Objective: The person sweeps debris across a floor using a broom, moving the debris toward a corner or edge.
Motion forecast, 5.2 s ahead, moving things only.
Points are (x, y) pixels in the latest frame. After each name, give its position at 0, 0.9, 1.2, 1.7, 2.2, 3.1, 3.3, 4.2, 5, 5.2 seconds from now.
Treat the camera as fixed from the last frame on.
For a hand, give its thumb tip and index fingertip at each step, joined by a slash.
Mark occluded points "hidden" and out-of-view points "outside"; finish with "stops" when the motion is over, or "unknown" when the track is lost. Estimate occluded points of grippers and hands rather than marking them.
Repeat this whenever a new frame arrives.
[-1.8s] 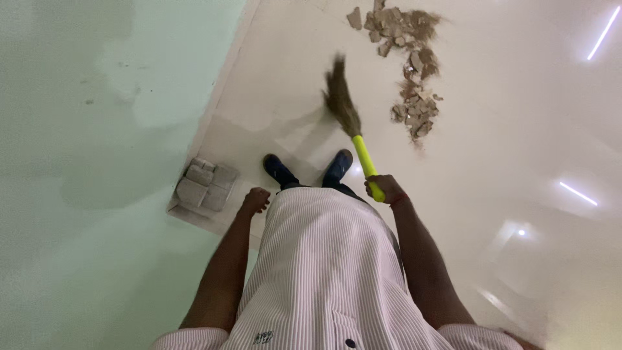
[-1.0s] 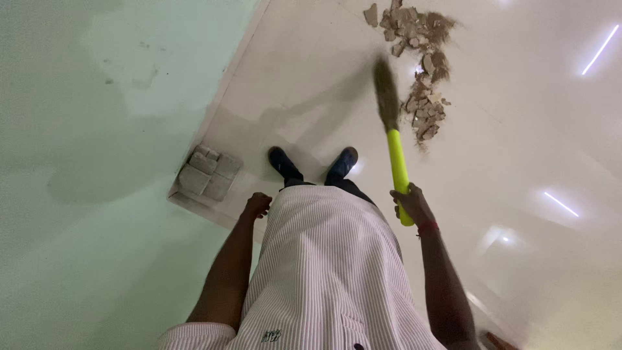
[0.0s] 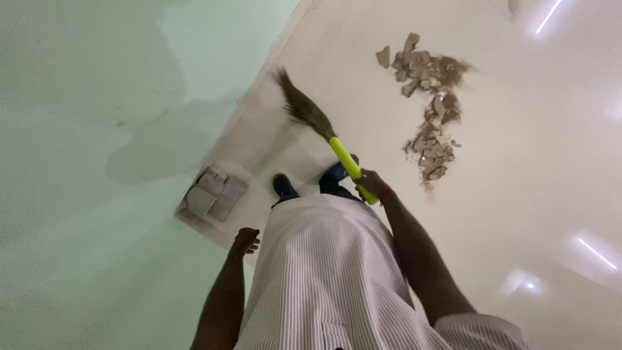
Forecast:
grass broom with neon yellow handle: (332, 140) (407, 140) (333, 111) (328, 93) (400, 109) (336, 66) (299, 52) (420, 94) (430, 95) (424, 78)
pile of brown debris flakes: (433, 103) (446, 93) (437, 85) (437, 85) (445, 80) (435, 59) (435, 59) (494, 52) (495, 20) (454, 104)
left hand: (261, 227)/(259, 232) (270, 157)/(266, 164) (273, 141)/(270, 142) (255, 151)/(252, 157) (274, 115)/(271, 118) (260, 121)/(258, 124) (248, 115)/(248, 120) (290, 90)/(287, 94) (294, 70)/(286, 77) (295, 67)/(287, 76)
right hand: (357, 169)/(349, 180) (398, 199)/(405, 192) (356, 166)/(365, 147) (342, 134)/(346, 126) (383, 142)/(384, 144) (340, 127)/(352, 117) (311, 103)/(319, 94) (394, 129)/(392, 135) (403, 127)/(403, 134) (404, 127)/(409, 131)

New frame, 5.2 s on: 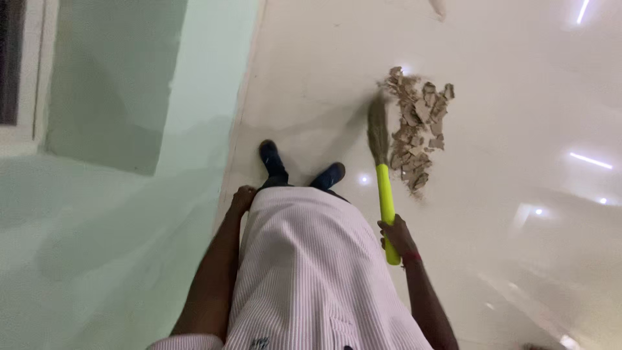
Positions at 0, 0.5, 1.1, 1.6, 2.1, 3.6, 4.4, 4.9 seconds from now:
grass broom with neon yellow handle: (382, 169) (269, 134) (316, 121) (375, 140) (339, 160) (307, 113) (426, 130) (389, 65)
pile of brown debris flakes: (418, 126) (418, 126) (418, 126) (418, 126) (418, 126) (418, 126) (436, 127) (430, 120)
left hand: (264, 186)/(259, 190) (248, 197)/(247, 200) (235, 191)/(234, 197) (258, 169)/(256, 170) (259, 167)/(256, 168) (237, 177)/(236, 180) (293, 114)/(288, 115) (277, 124)/(274, 128)
right hand: (379, 222)/(385, 221) (306, 171)/(307, 167) (325, 161)/(328, 164) (362, 190)/(370, 191) (350, 203)/(354, 199) (319, 150)/(320, 148) (404, 164)/(406, 167) (387, 124)/(392, 123)

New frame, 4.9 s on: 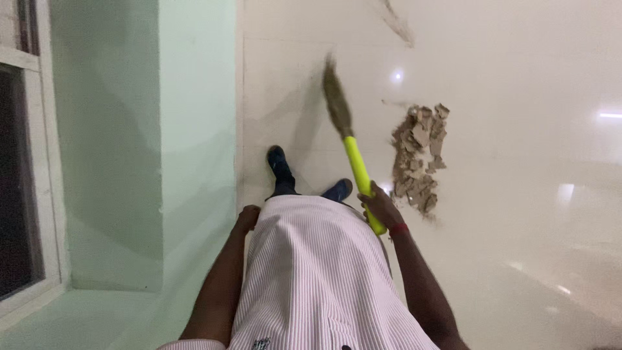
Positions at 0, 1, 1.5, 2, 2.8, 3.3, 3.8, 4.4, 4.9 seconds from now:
grass broom with neon yellow handle: (350, 140) (334, 129) (382, 150) (305, 106) (317, 103) (384, 116) (283, 98) (289, 121) (355, 140)
left hand: (263, 207)/(263, 210) (238, 162)/(249, 178) (264, 159)/(262, 169) (251, 172)/(249, 178) (246, 178)/(245, 185) (257, 133)/(258, 136) (245, 173)/(246, 180) (237, 176)/(236, 182) (258, 155)/(258, 159)
right hand: (360, 196)/(365, 190) (333, 163)/(335, 166) (363, 179)/(367, 182) (312, 157)/(318, 152) (326, 140)/(327, 140) (366, 151)/(372, 150) (308, 145)/(315, 132) (308, 159)/(310, 154) (343, 173)/(347, 175)

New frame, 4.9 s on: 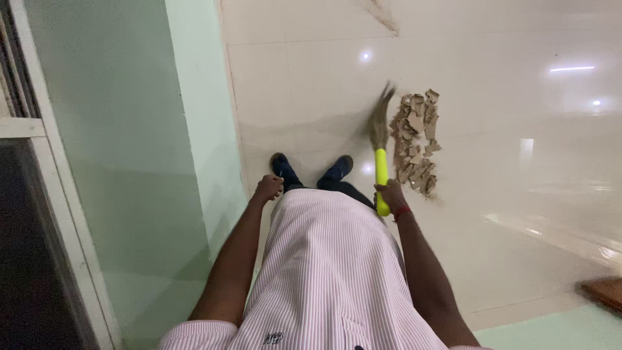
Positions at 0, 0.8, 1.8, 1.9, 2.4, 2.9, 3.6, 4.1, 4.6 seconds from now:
grass broom with neon yellow handle: (380, 151) (268, 101) (394, 66) (389, 56) (271, 4) (295, 29) (371, 40) outside (298, 10)
streak of fine brown dirt: (380, 15) (380, 15) (380, 15) (380, 15) (380, 15) (380, 15) outside outside outside
left hand: (283, 178)/(282, 181) (276, 198)/(278, 204) (264, 113)/(262, 120) (263, 105)/(261, 110) (252, 109)/(251, 118) (239, 115)/(239, 123) (249, 89)/(248, 94) (240, 97)/(240, 103) (266, 115)/(264, 123)
right hand: (373, 184)/(377, 185) (296, 129)/(296, 130) (378, 108)/(386, 108) (376, 105)/(384, 103) (299, 60)/(305, 46) (311, 76)/(314, 67) (347, 83)/(354, 81) (298, 51)/(305, 36) (323, 54)/(322, 39)

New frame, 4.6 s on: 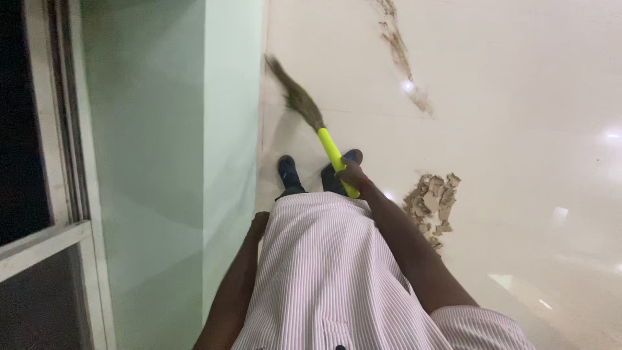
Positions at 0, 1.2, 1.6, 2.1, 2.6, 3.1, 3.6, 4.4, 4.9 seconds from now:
grass broom with neon yellow handle: (322, 130) (384, 109) (295, 92) (344, 105) (371, 109) (299, 77) (326, 109) (349, 86) (304, 102)
left hand: (275, 216)/(273, 220) (281, 171)/(278, 175) (277, 153)/(275, 155) (281, 152)/(274, 165) (285, 151)/(277, 156) (279, 151)/(273, 157) (265, 161)/(261, 167) (280, 163)/(273, 167) (271, 155)/(269, 159)
right hand: (336, 175)/(340, 156) (382, 170)/(395, 152) (319, 130)/(321, 120) (352, 144)/(351, 143) (363, 158)/(366, 160) (321, 129)/(324, 126) (337, 146)/(340, 147) (350, 143)/(354, 139) (324, 138)/(322, 137)

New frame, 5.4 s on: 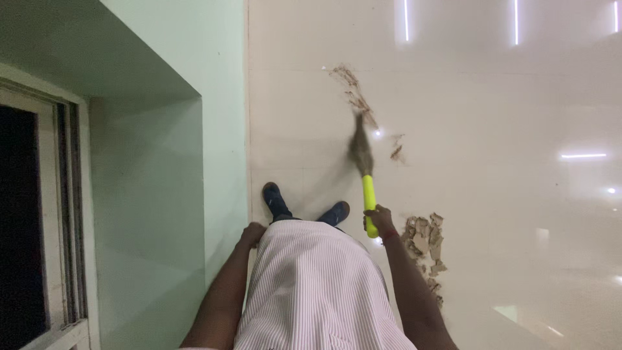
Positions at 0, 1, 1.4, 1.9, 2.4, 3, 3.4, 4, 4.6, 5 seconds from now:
grass broom with neon yellow handle: (367, 177) (284, 157) (322, 150) (280, 123) (299, 120) (346, 123) (328, 110) (282, 124) (350, 128) (342, 106)
streak of fine brown dirt: (363, 107) (363, 107) (363, 107) (363, 107) (363, 107) (360, 96) (356, 88) (356, 88) (363, 86) (367, 90)
left hand: (271, 231)/(264, 238) (206, 186)/(188, 168) (192, 170)/(157, 165) (189, 152)/(157, 151) (189, 153)/(152, 157) (189, 154)/(150, 156) (190, 159)/(154, 160) (190, 159)/(160, 161) stops
right hand: (361, 208)/(364, 208) (296, 188)/(299, 181) (322, 193)/(329, 182) (294, 167)/(300, 150) (311, 155)/(312, 148) (338, 153)/(340, 159) (331, 155)/(335, 151) (299, 158)/(303, 146) (340, 151)/(337, 153) (329, 145)/(333, 143)

